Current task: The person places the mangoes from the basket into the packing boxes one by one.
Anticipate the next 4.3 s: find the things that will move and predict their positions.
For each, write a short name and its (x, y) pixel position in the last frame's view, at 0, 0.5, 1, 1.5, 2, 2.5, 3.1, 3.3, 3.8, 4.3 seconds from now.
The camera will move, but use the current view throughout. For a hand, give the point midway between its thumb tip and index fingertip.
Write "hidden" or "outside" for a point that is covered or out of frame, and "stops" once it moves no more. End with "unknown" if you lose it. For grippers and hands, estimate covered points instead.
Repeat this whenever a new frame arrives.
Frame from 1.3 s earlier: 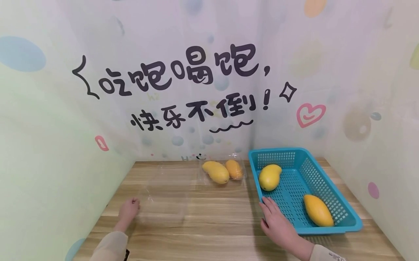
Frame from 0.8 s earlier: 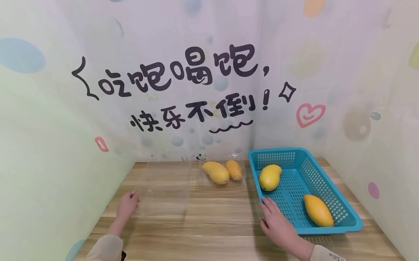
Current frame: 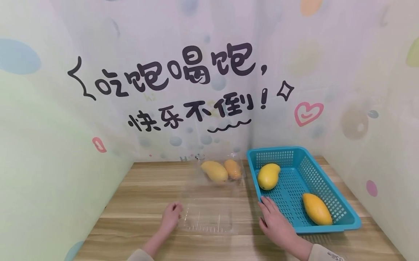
clear plastic clamshell box: (208, 212) (222, 216) (222, 219) stops
left hand: (180, 206) (193, 218) (193, 221) stops
right hand: (258, 210) (258, 210) (257, 211) (257, 194) (265, 163) (269, 166) (264, 171) (263, 172) (265, 174) (263, 170)

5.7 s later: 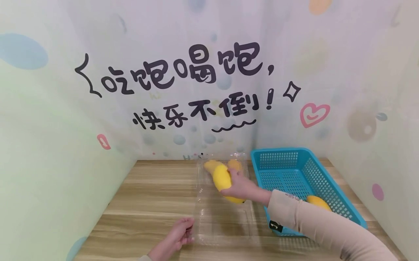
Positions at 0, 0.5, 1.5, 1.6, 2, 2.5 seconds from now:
large yellow mango: (227, 185) (211, 203) (209, 222) stops
right hand: (224, 180) (208, 199) (206, 220) (206, 221) (206, 222) (206, 219)

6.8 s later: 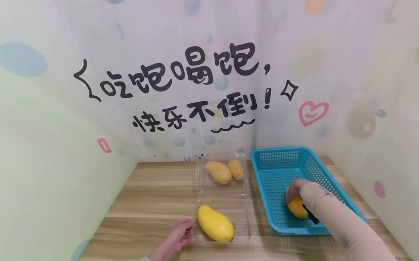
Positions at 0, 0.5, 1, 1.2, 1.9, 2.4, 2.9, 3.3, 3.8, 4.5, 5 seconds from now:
orange-yellow mango: hidden (295, 202) (295, 194) (292, 187) (260, 168) (236, 188) (230, 205) (232, 209) (232, 214) stops

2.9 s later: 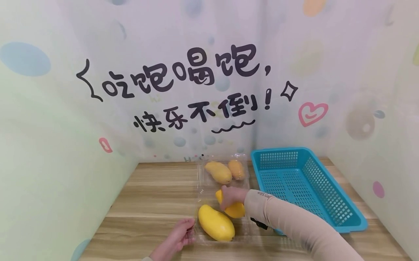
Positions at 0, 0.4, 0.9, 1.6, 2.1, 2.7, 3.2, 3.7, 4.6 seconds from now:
orange-yellow mango: (231, 204) (233, 208) (233, 214) stops
right hand: (222, 200) (223, 204) (223, 204) (227, 178) (235, 155) (241, 152) (248, 153) (249, 188) (248, 221)

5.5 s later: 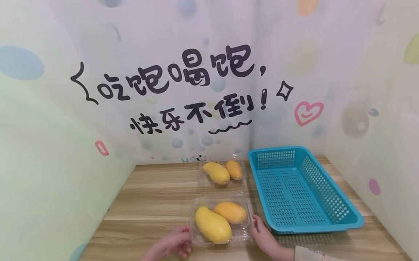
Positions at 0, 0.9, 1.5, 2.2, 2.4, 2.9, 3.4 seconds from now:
clear plastic clamshell box: (222, 220) (222, 220) (222, 220) (222, 219) (223, 217) (225, 211) (226, 207)
left hand: (194, 236) (195, 238) (195, 238) (194, 237) (194, 234) (197, 226) (200, 223)
right hand: (252, 219) (251, 224) (252, 224) (256, 258) (251, 237) (265, 180) (272, 161)

